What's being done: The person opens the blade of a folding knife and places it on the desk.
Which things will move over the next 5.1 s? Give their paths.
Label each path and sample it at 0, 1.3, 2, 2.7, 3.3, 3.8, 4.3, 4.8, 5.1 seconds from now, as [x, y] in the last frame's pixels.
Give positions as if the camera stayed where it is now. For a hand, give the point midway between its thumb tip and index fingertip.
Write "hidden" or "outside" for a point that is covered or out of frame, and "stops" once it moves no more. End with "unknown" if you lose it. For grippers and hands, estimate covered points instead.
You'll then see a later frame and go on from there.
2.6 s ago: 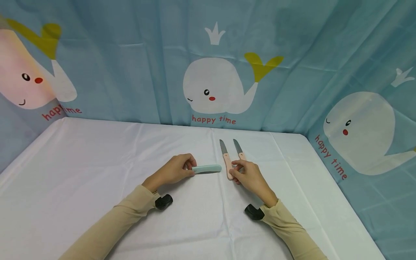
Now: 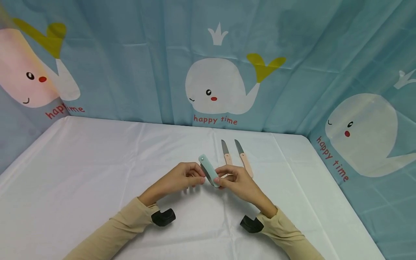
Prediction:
mint green folding knife: [209, 171] [208, 172] [210, 168] [209, 168] [210, 166] [211, 164] [212, 162] stops
left hand: [200, 181] [198, 184] [203, 179] [202, 181] [197, 180] [194, 178] [191, 175] stops

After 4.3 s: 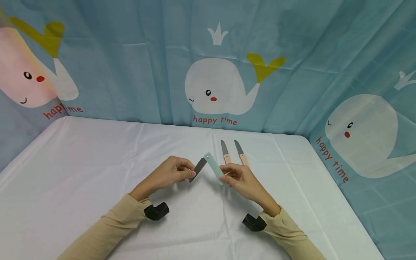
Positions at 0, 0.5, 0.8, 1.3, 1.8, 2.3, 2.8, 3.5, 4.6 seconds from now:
mint green folding knife: [211, 163] [211, 161] [211, 161] [211, 161] [210, 162] [208, 165] [205, 172] [201, 176] [202, 173]
left hand: [190, 176] [191, 176] [191, 176] [185, 172] [183, 165] [181, 163] [181, 163] [181, 163] [185, 157]
right hand: [213, 176] [214, 173] [213, 174] [214, 176] [213, 178] [213, 182] [214, 188] [210, 192] [207, 187]

